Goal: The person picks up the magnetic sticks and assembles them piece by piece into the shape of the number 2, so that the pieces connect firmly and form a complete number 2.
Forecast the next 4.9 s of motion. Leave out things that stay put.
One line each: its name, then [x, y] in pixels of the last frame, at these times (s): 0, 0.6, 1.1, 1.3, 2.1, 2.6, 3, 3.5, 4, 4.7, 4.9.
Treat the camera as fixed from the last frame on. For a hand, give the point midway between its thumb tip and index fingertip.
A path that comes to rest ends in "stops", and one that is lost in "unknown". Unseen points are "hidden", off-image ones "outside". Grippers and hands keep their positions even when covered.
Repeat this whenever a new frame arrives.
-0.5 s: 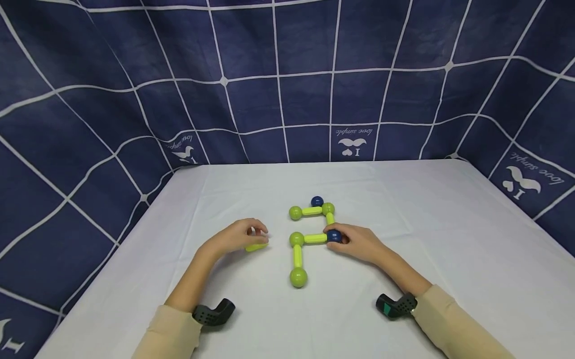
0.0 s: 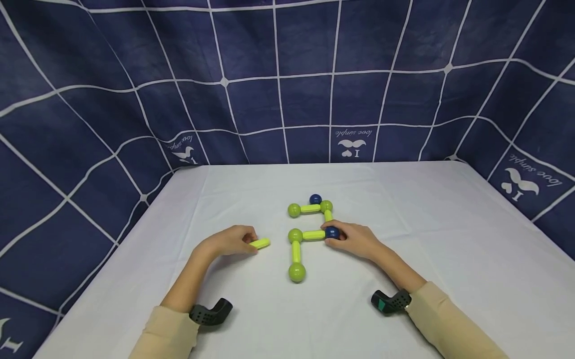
lime green magnetic stick: [259, 244] [297, 241] [320, 263] [320, 266] stops
dark blue magnetic ball: [315, 200] [315, 200] [315, 200] [315, 200] [315, 200] [315, 200] [315, 200] [315, 200] [316, 200] [328, 197] [333, 207]
left hand: [252, 250] [293, 250] [317, 269] [317, 273] [316, 276] stops
right hand: [321, 237] [321, 236] [321, 236] [321, 236] [321, 236] [321, 234] [331, 211] [322, 195] [311, 195] [325, 193] [330, 203]

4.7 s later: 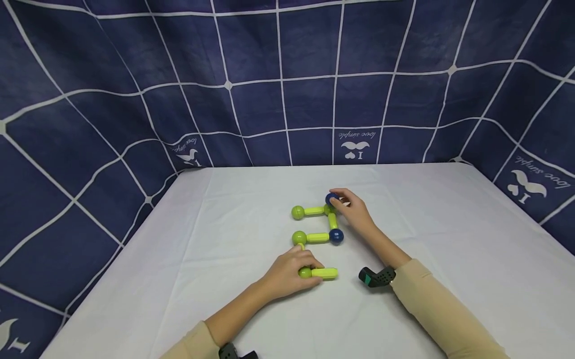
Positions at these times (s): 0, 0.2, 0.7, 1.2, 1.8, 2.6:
dark blue magnetic ball: [332, 199] [336, 209] [345, 252] [347, 270] stops
left hand: [321, 280] [320, 280] [320, 280] [320, 280] [320, 278] [304, 279]
right hand: [328, 195] [333, 205] [342, 249] [338, 276] [337, 273] [333, 237]

